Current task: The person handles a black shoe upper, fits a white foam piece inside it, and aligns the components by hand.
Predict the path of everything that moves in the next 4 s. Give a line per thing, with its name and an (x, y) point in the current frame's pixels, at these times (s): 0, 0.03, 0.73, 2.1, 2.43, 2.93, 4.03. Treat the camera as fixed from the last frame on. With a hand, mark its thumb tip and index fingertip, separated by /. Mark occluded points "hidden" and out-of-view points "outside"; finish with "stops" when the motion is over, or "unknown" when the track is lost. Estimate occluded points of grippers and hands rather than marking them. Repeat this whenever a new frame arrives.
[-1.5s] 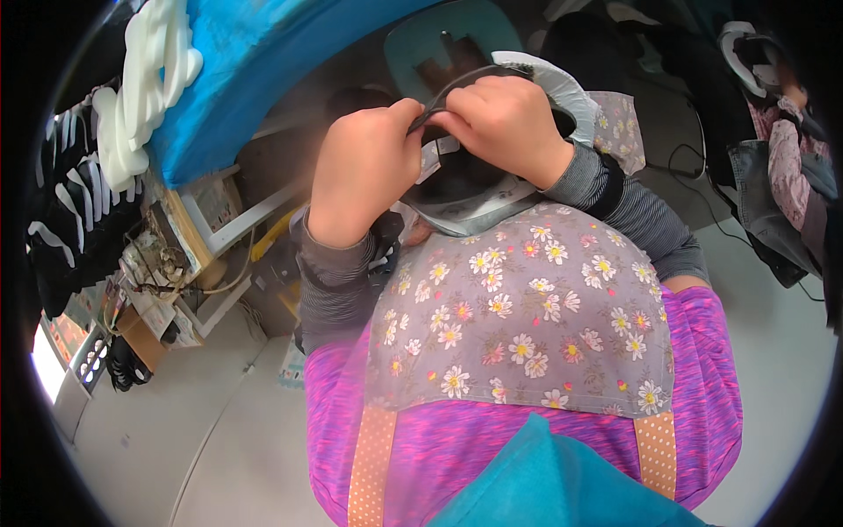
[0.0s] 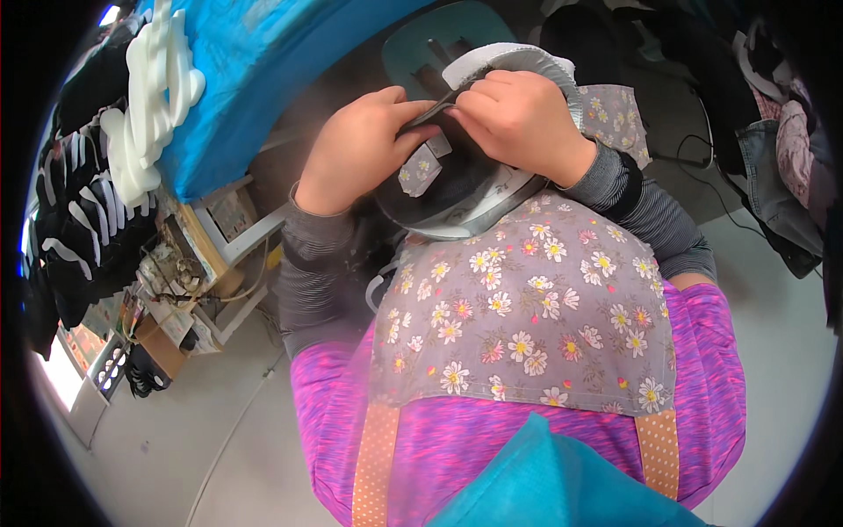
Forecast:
black shoe upper with white trim: (472, 155) (471, 156) (467, 158) (448, 154) (439, 146) (357, 97) (384, 196)
left hand: (430, 133)/(425, 111) (432, 131)/(425, 110) (432, 126)/(426, 109) (424, 118)/(395, 118) (398, 106)/(372, 130) (279, 111)/(290, 168) (369, 177)/(361, 175)
right hand: (458, 118)/(474, 114) (458, 116)/(473, 112) (450, 120)/(463, 115) (402, 85)/(452, 61) (437, 91)/(453, 65) outside (412, 152)/(402, 141)

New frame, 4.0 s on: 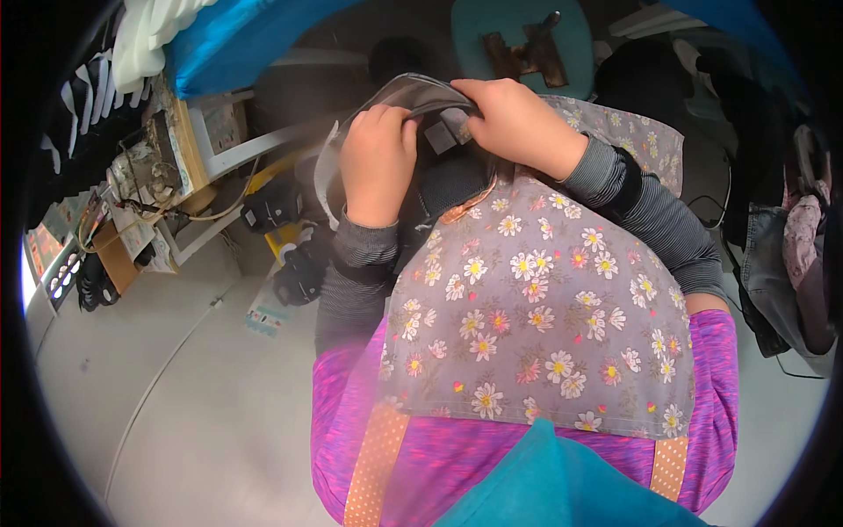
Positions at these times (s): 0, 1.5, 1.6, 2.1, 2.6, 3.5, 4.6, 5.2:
black shoe upper with white trim: (424, 148) (446, 149) (447, 145) (447, 140) (447, 140) (437, 150) (429, 131) (429, 127)
left hand: (413, 122)/(406, 116) (445, 109)/(437, 103) (449, 103)/(442, 95) (451, 86)/(440, 87) (458, 77)/(438, 74) (429, 92)/(406, 99) (420, 109)/(399, 111) (422, 101)/(404, 99)
right hand: (472, 112)/(463, 97) (477, 98)/(469, 85) (475, 94)/(465, 76) (480, 90)/(463, 68) (483, 76)/(455, 59) (447, 93)/(438, 78) (449, 71)/(439, 60) (450, 67)/(447, 59)

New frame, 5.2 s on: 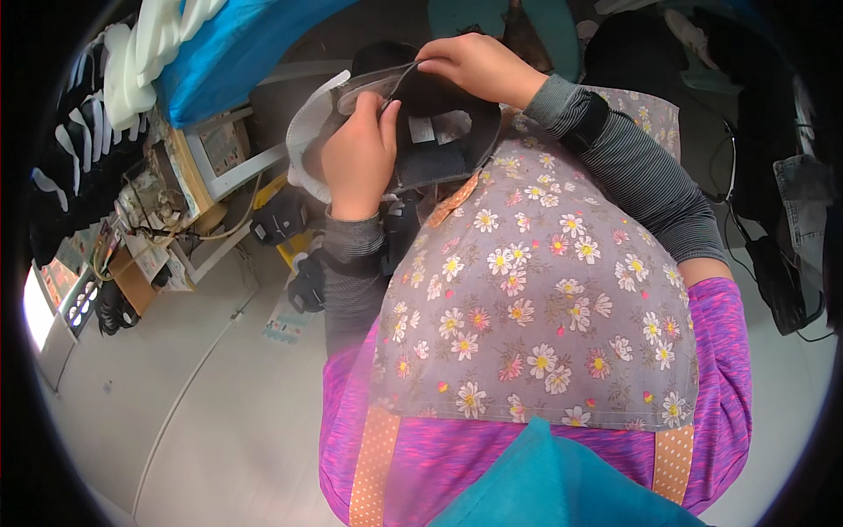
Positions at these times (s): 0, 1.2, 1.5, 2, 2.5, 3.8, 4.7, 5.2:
black shoe upper with white trim: (411, 129) (403, 125) (401, 124) (395, 123) (381, 125) (254, 155) (251, 237) (280, 232)
left hand: (399, 105)/(382, 106) (386, 84)/(366, 82) (380, 80)/(369, 70) (361, 101)/(329, 92) (317, 99)/(293, 108) (287, 93)/(324, 46) (235, 107)/(277, 33) (225, 115)/(296, 44)
right hand: (424, 68)/(422, 60) (430, 68)/(409, 60) (430, 72)/(410, 60) (389, 72)/(397, 61) (393, 72)/(399, 61) (353, 80)/(354, 41) (395, 113)/(402, 39) (403, 103)/(425, 51)

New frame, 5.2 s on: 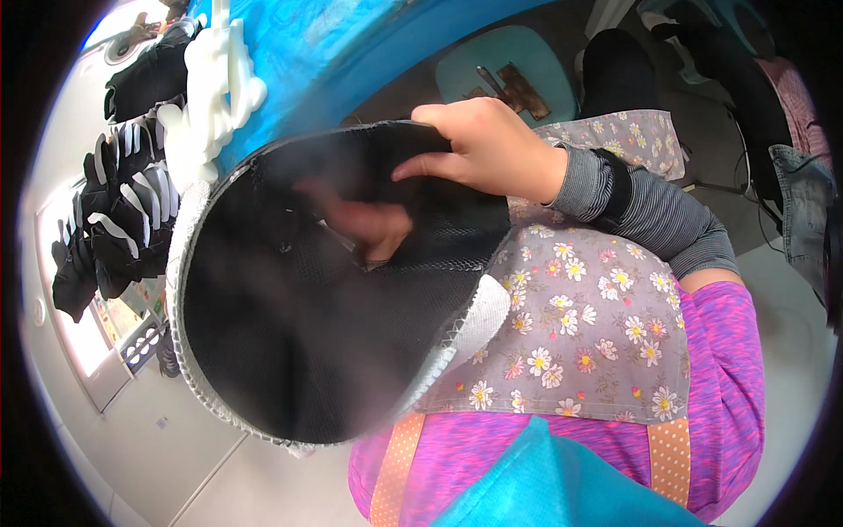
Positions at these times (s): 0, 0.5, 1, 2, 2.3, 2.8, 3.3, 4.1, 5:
black shoe upper with white trim: (332, 279) (404, 303) (408, 297) (425, 310) (395, 271) (462, 171) (570, 135) (599, 151) (561, 127)
left hand: (283, 193)/(329, 135) (373, 160)/(352, 150) (277, 179)/(318, 126) (298, 203)/(340, 148) (340, 150)/(367, 119) (443, 113)/(409, 75) (527, 165)/(511, 141) (527, 157)/(493, 155) (546, 199)/(504, 192)
right hand: (408, 177)/(417, 134) (368, 168)/(380, 107) (451, 179)/(431, 134) (398, 175)/(421, 128) (411, 137)/(422, 114) (384, 94)/(396, 48) (476, 107)/(458, 86) (514, 43)/(510, 47) (504, 101)/(501, 126)

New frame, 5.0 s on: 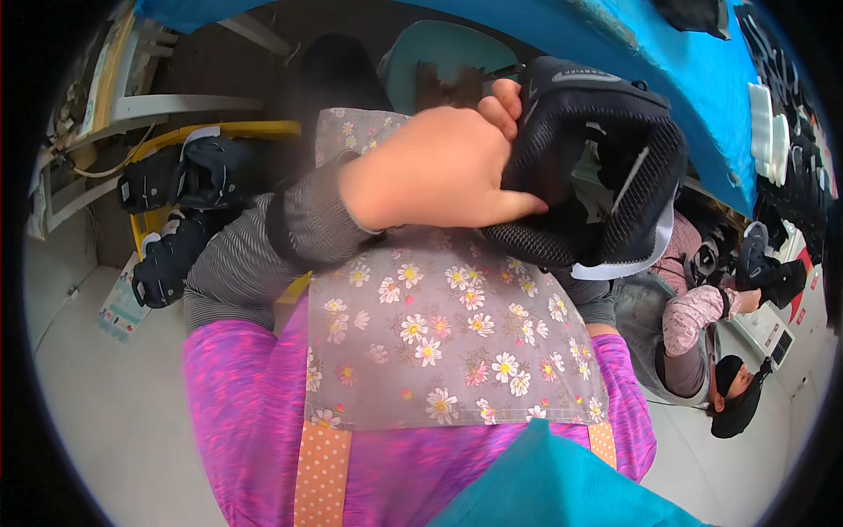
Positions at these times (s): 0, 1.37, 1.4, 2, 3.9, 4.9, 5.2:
black shoe upper with white trim: (589, 171) (608, 218) (616, 223) (621, 249) (595, 202) (603, 199) (599, 231)
left hand: (533, 212)/(482, 178) (508, 162)/(524, 133) (511, 158)/(529, 127) (519, 149)/(518, 123) (518, 208)/(504, 181) (549, 236)/(536, 203) (520, 245)/(485, 214)
right hand: (549, 112)/(522, 124) (581, 149)/(566, 128) (576, 153)/(562, 132) (583, 140)/(573, 109) (576, 163)/(538, 95) (594, 148)/(533, 110) (529, 191)/(520, 116)

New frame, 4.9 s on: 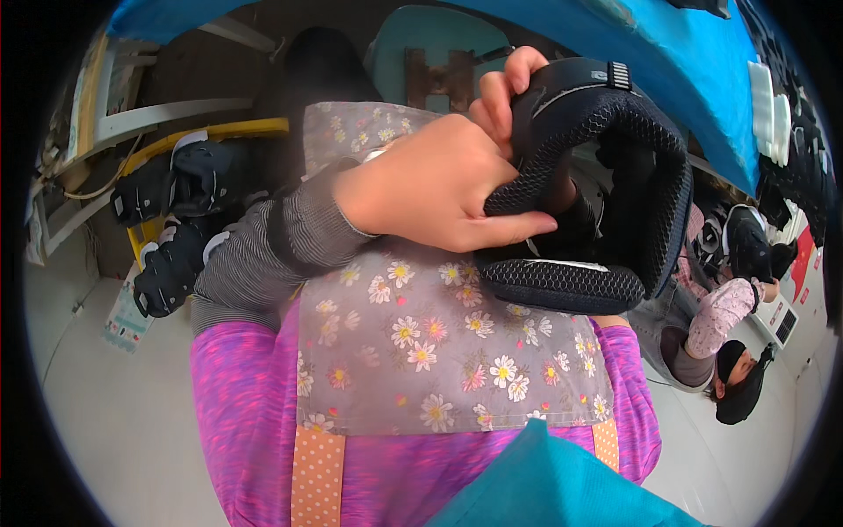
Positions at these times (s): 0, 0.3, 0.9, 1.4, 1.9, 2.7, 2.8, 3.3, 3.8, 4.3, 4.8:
black shoe upper with white trim: (593, 187) (590, 220) (580, 232) (563, 202) (578, 198) (612, 163) (586, 155) (595, 197) (619, 182) (610, 168) (567, 164)
left hand: (535, 228)/(520, 195) (506, 240)/(468, 209) (499, 211)/(476, 192) (488, 145)/(491, 123) (506, 176)/(495, 148) (523, 179)/(520, 143) (532, 198)/(539, 157) (508, 153)/(477, 142) (505, 141)/(507, 106) (510, 120)/(503, 73) (434, 85)/(477, 69)
right hand: (579, 134)/(512, 94) (512, 181)/(501, 101) (509, 197)/(504, 134) (565, 136)/(602, 72) (570, 108)/(537, 75) (563, 92)/(533, 77) (534, 105)/(496, 95) (588, 101)/(578, 52) (574, 99)/(548, 69) (623, 122)/(616, 71) (502, 121)/(521, 64)

